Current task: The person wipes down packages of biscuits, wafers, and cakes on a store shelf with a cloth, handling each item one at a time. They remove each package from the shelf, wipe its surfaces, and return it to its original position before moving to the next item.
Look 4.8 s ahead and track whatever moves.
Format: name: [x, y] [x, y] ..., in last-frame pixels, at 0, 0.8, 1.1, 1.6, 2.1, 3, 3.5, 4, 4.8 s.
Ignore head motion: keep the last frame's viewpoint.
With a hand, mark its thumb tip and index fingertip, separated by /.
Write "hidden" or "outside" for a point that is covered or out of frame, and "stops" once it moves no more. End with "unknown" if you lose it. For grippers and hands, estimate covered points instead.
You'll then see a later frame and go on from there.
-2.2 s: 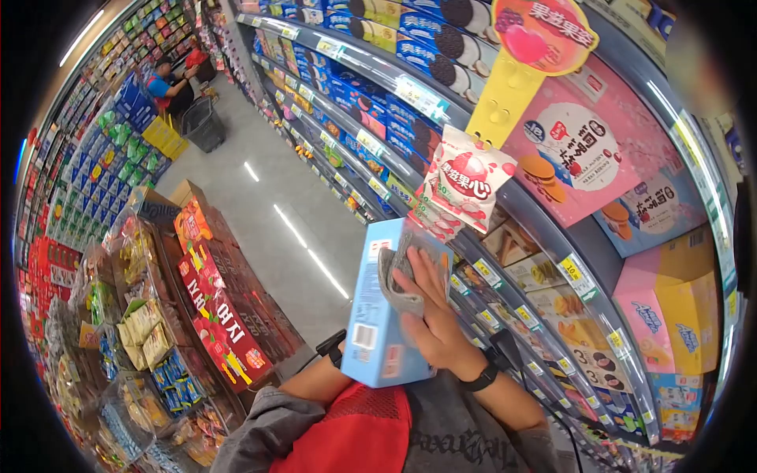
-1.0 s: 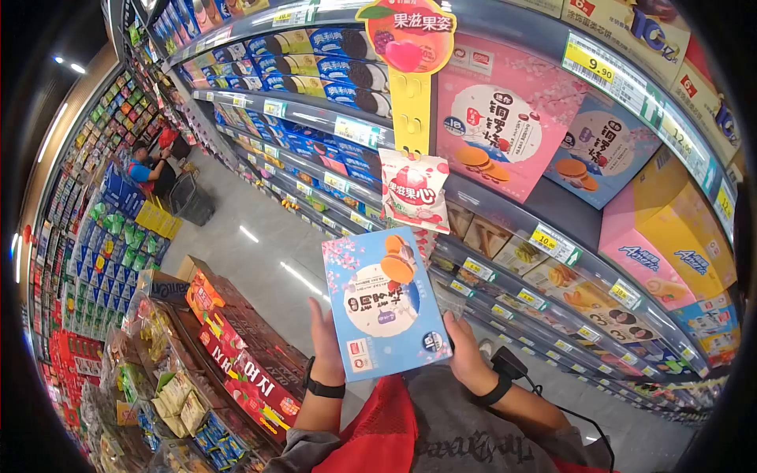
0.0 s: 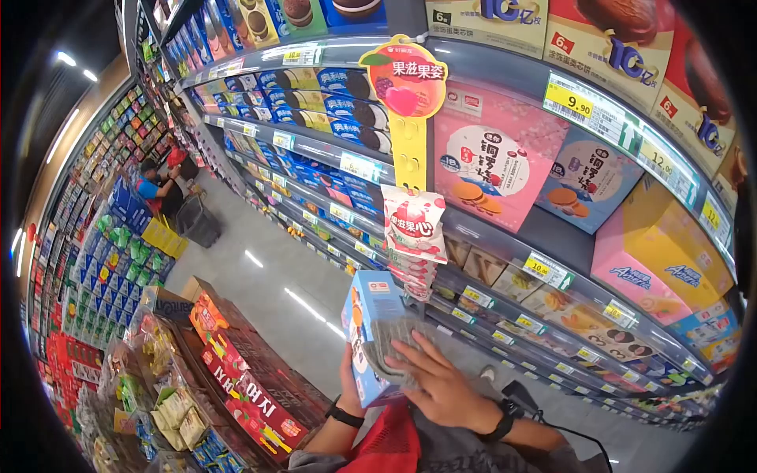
light blue dorayaki cake box: [376, 336] [370, 345] [390, 344] [385, 347] [386, 339] [386, 339] [447, 352] [601, 300] [586, 230]
gray cleaning cloth: [395, 346] [452, 368] [599, 240] [578, 235] [564, 241] [557, 234] [502, 398] [572, 364] [571, 313]
left hand: [350, 343]/[378, 332] [350, 355]/[371, 343] [370, 353]/[391, 344] [364, 354]/[387, 345] [369, 348]/[389, 342] [361, 343]/[389, 336] [414, 375]/[409, 352] [533, 285]/[567, 236] [533, 248]/[531, 213]
right hand: [406, 387]/[389, 360] [446, 370]/[452, 371] [587, 294]/[596, 256] [592, 264]/[593, 235] [561, 268]/[563, 250] [552, 268]/[545, 244] [503, 373]/[498, 348] [602, 330]/[611, 311] [602, 292]/[616, 274]

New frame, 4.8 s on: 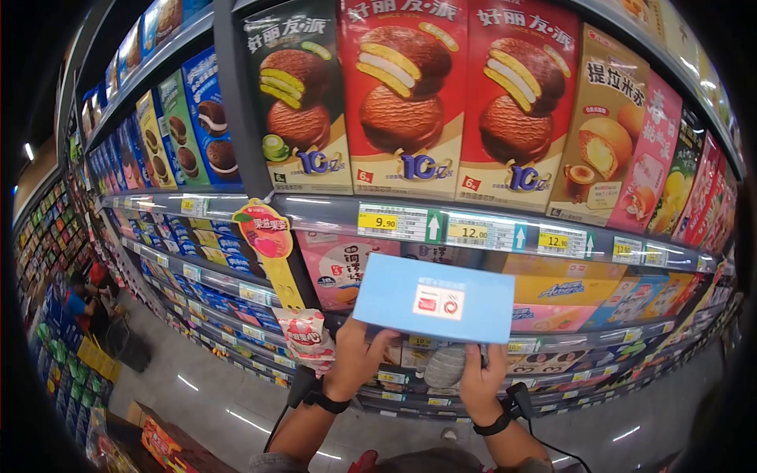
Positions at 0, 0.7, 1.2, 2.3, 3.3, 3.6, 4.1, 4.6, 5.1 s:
light blue dorayaki cake box: [434, 303] [430, 313] [438, 294] [435, 296] [442, 286] stops
gray cleaning cloth: [446, 368] [448, 389] [451, 360] [449, 361] [459, 371] [458, 370] [456, 364] [441, 382] [433, 396]
left hand: [393, 331]/[382, 306] [391, 340]/[376, 320] [400, 304]/[389, 290] [407, 311]/[392, 281] [395, 274]/[387, 252] [409, 309]/[391, 277] [410, 319]/[393, 289] [364, 264]/[361, 238] [368, 239]/[352, 213]
right hand: [469, 343]/[477, 324] [471, 354]/[485, 330] [478, 325]/[495, 297] [474, 329]/[492, 301] [470, 337]/[479, 322] [467, 335]/[473, 334] [467, 333]/[470, 327] [450, 353]/[451, 347] [438, 365]/[439, 359]

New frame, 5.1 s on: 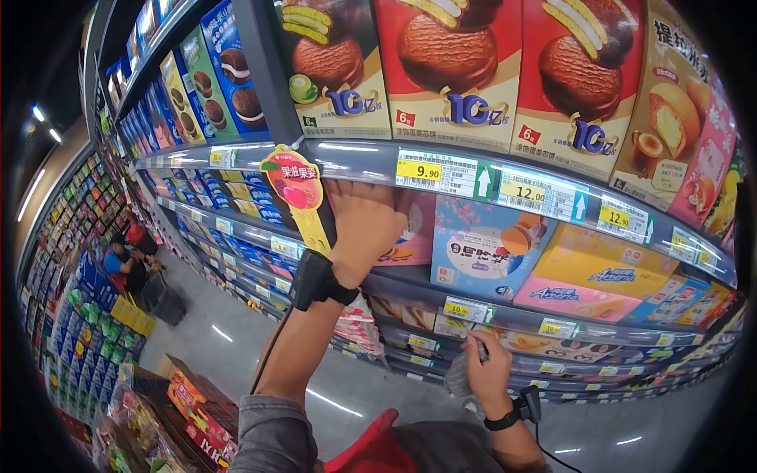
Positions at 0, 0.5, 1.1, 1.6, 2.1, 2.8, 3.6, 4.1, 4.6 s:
gray cleaning cloth: [460, 372] [455, 373] [436, 377] [432, 386] [426, 393] [420, 365] [410, 317] [398, 286] [402, 278]
left hand: [409, 193]/[392, 163] [415, 188]/[385, 171] [428, 193]/[420, 169] [425, 186]/[412, 166] [440, 202]/[410, 171] [418, 199]/[395, 174] [398, 233]/[345, 210] [398, 235]/[353, 216] [390, 238]/[343, 225]
right hand: [471, 339]/[472, 333] [462, 341]/[462, 335] [436, 345]/[434, 338] [432, 354]/[430, 346] [421, 359]/[420, 353] [399, 368]/[398, 362] [393, 259]/[408, 211] [383, 210]/[401, 209] [393, 206]/[405, 209]

